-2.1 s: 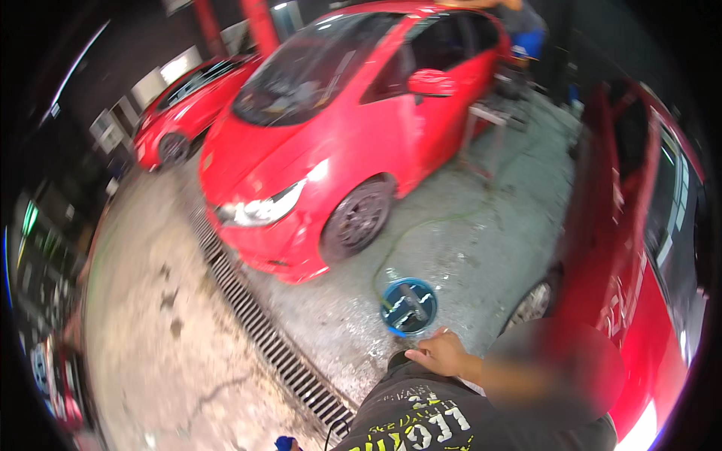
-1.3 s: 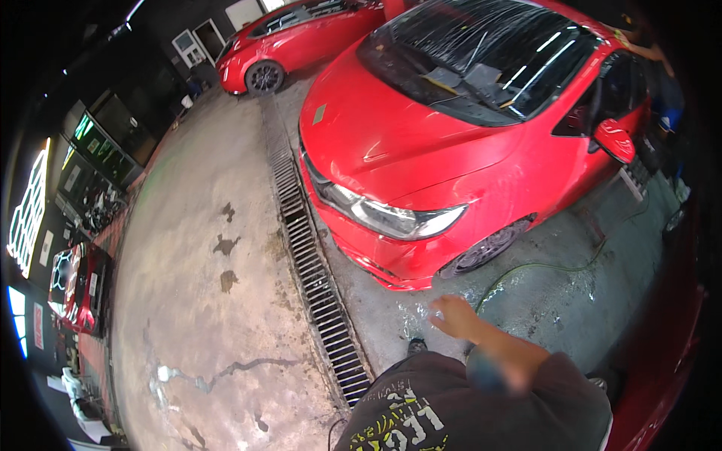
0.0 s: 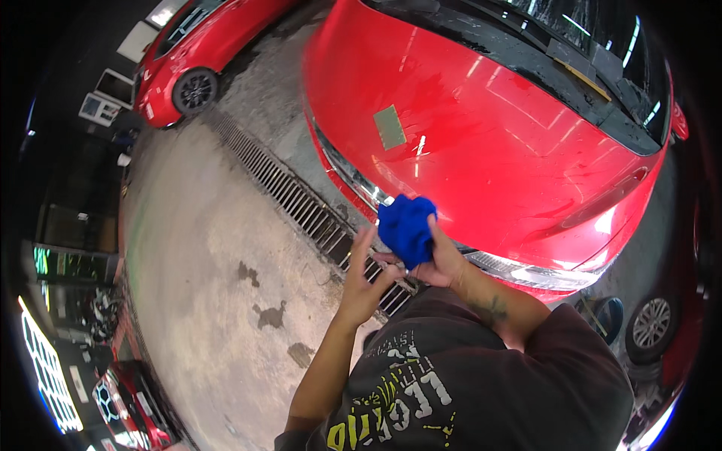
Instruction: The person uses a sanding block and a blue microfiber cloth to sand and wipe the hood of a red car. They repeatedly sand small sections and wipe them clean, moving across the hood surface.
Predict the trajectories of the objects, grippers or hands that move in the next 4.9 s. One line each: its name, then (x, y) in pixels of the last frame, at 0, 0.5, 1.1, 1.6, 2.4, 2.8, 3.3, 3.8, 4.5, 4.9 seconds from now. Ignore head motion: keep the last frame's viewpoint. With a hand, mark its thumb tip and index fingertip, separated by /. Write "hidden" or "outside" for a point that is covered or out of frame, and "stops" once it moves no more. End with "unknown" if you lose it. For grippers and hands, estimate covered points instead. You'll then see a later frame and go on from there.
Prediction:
blue microfiber cloth: (406, 229) (498, 149) (437, 79) (489, 112) (527, 199) (531, 215) (528, 220) (525, 215) (522, 212) (528, 217)
gray-green sanding block: (389, 127) (389, 127) (389, 127) (396, 130) (427, 52) (383, 151) (432, 86) (439, 67) (447, 51) (385, 157)
left hand: (374, 261)/(363, 233) (271, 261)/(273, 259) (360, 172)/(355, 157) (396, 153)/(399, 129) (440, 80)/(439, 52) (387, 182)/(389, 146) (434, 119)/(433, 83) (445, 102)/(446, 66) (454, 83)/(452, 50) (392, 188)/(396, 150)
right hand: (427, 214)/(389, 220) (485, 165)/(518, 139) (423, 87)/(430, 75) (472, 117)/(481, 104) (513, 200)/(530, 195) (515, 216)/(541, 206) (512, 219)/(539, 213) (509, 218)/(536, 212) (506, 214)/(534, 208) (512, 219)/(541, 215)

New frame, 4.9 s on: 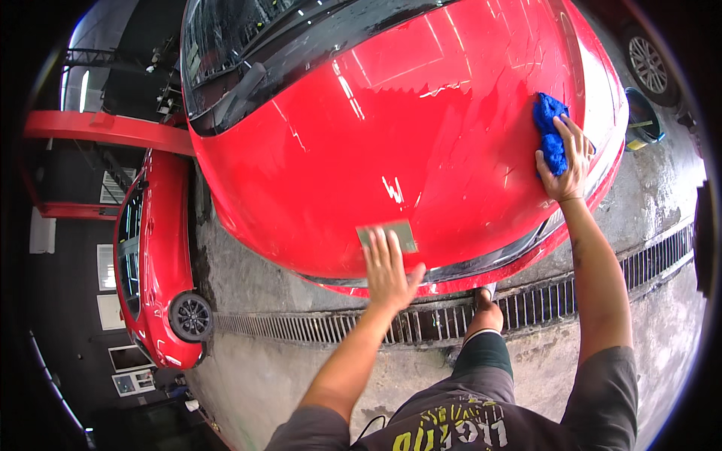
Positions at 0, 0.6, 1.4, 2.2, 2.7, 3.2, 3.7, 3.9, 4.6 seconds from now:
gray-green sanding block: (387, 238) (410, 263) (392, 172) (350, 87) (388, 99) (432, 247) (438, 208) (438, 155) (456, 161)
left hand: (423, 255)/(387, 221) (442, 284)/(412, 249) (430, 204)/(391, 159) (391, 102)/(350, 76) (439, 134)/(393, 88) (463, 272)/(436, 230) (475, 239)/(444, 192) (476, 197)/(444, 141) (483, 204)/(456, 147)

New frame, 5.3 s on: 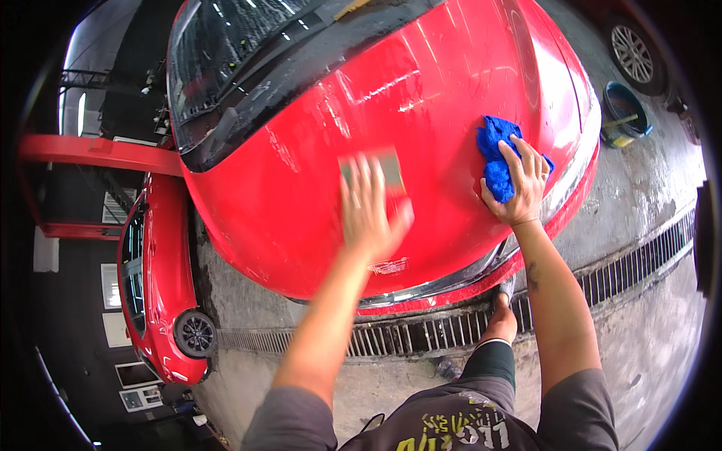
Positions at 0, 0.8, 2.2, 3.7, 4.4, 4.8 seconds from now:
blue microfiber cloth: (501, 158) (489, 159) (498, 78) (540, 99) stops
gray-green sanding block: (371, 174) (301, 111) (403, 251) (420, 131) (422, 94) (437, 179)
left hand: (404, 206)/(369, 164) (343, 126)/(306, 105) (435, 282)/(411, 248) (461, 169)/(417, 120) (464, 129)/(421, 84) (473, 216)/(440, 167)
right hand: (484, 181)/(498, 142) (479, 182)/(491, 143) (485, 89)/(482, 66) (516, 108)/(528, 88) (514, 112)/(526, 90) (519, 103)/(531, 85)

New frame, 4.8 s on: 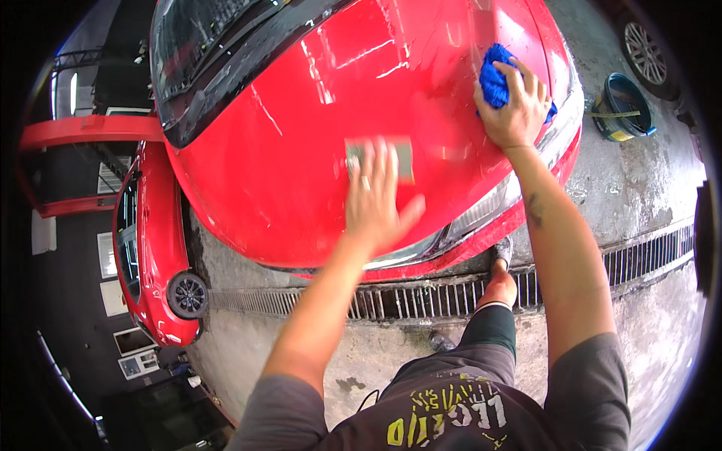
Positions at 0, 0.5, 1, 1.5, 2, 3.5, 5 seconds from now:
blue microfiber cloth: (502, 79) (496, 72) (480, 83) (501, 82) (493, 74) (513, 50) (526, 51)
gray-green sanding block: (379, 161) (377, 223) (374, 0) (400, 149) (396, 214) (408, 212) (447, 63)
left hand: (417, 200)/(383, 149) (414, 255)/(385, 208) (425, 34)/outside (430, 190)/(410, 138) (425, 246)/(406, 203) (437, 248)/(418, 205) (483, 100)/(458, 54)
right hand: (475, 83)/(491, 63) (469, 80)/(487, 59) (458, 100)/(474, 70) (472, 95)/(490, 66) (464, 84)/(481, 56) (487, 52)/(502, 41) (507, 59)/(517, 37)

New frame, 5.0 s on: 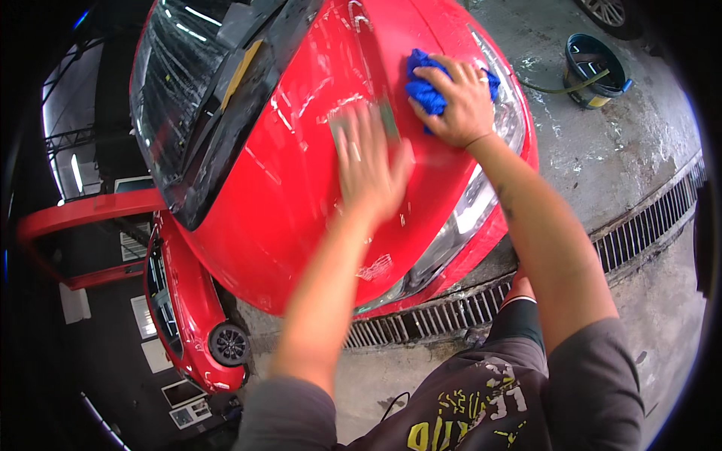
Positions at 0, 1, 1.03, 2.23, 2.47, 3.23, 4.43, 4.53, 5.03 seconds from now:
blue microfiber cloth: (433, 83) (425, 81) (428, 80) (435, 80) (426, 80) (421, 95) (312, 194) (309, 195) (309, 203)
gray-green sanding block: (363, 126) (351, 252) (348, 223) (387, 169) (394, 241) (364, 263) (266, 251) (306, 303) (283, 277)
left hand: (408, 151)/(372, 112) (388, 277)/(356, 245) (386, 248)/(352, 212) (422, 190)/(394, 153) (422, 259)/(403, 223) (396, 259)/(359, 256) (289, 257)/(260, 241) (329, 305)/(300, 285) (310, 282)/(277, 262)
right hand: (416, 101)/(420, 72) (410, 101)/(411, 69) (412, 103)/(413, 70) (415, 95)/(416, 67) (408, 98)/(407, 67) (410, 120)/(409, 95) (322, 206)/(301, 196) (321, 208)/(300, 197) (317, 218)/(298, 204)

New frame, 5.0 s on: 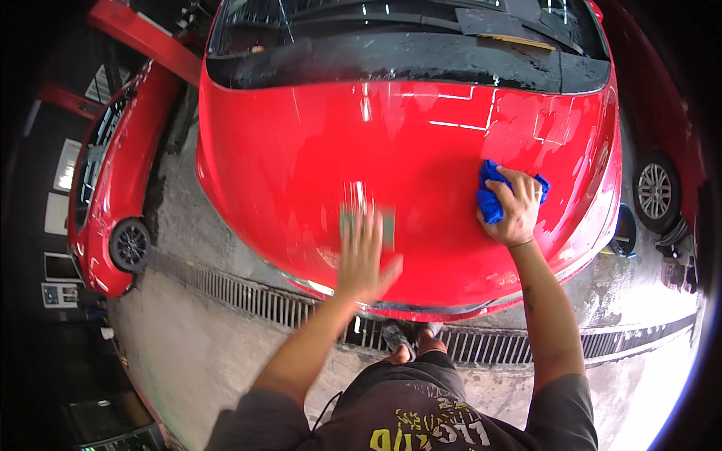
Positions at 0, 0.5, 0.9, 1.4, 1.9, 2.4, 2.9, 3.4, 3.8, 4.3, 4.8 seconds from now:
blue microfiber cloth: (499, 191) (494, 190) (540, 246) (543, 249) (544, 251) (544, 251) (540, 246) (544, 249) (533, 246) (545, 250) (545, 248)
gray-green sanding block: (367, 228) (385, 194) (411, 84) (421, 120) (419, 181) (413, 251) (395, 285) (432, 240) (496, 93) (439, 182) (409, 269)
left hand: (400, 253)/(375, 208) (420, 229)/(396, 180) (438, 130)/(422, 82) (434, 168)/(426, 117) (428, 227)/(428, 172) (423, 289)/(426, 243) (411, 315)/(413, 272) (446, 279)/(450, 229) (516, 143)/(506, 91) (459, 228)/(456, 176) (424, 306)/(422, 267)
right hand: (484, 205)/(491, 184) (480, 203)/(488, 184) (530, 241)/(547, 238) (530, 242)/(548, 239) (530, 245)/(549, 243) (531, 244)/(550, 242) (529, 243)/(548, 240) (531, 244)/(550, 241) (522, 242)/(542, 239) (535, 242)/(554, 241) (535, 239)/(553, 238)

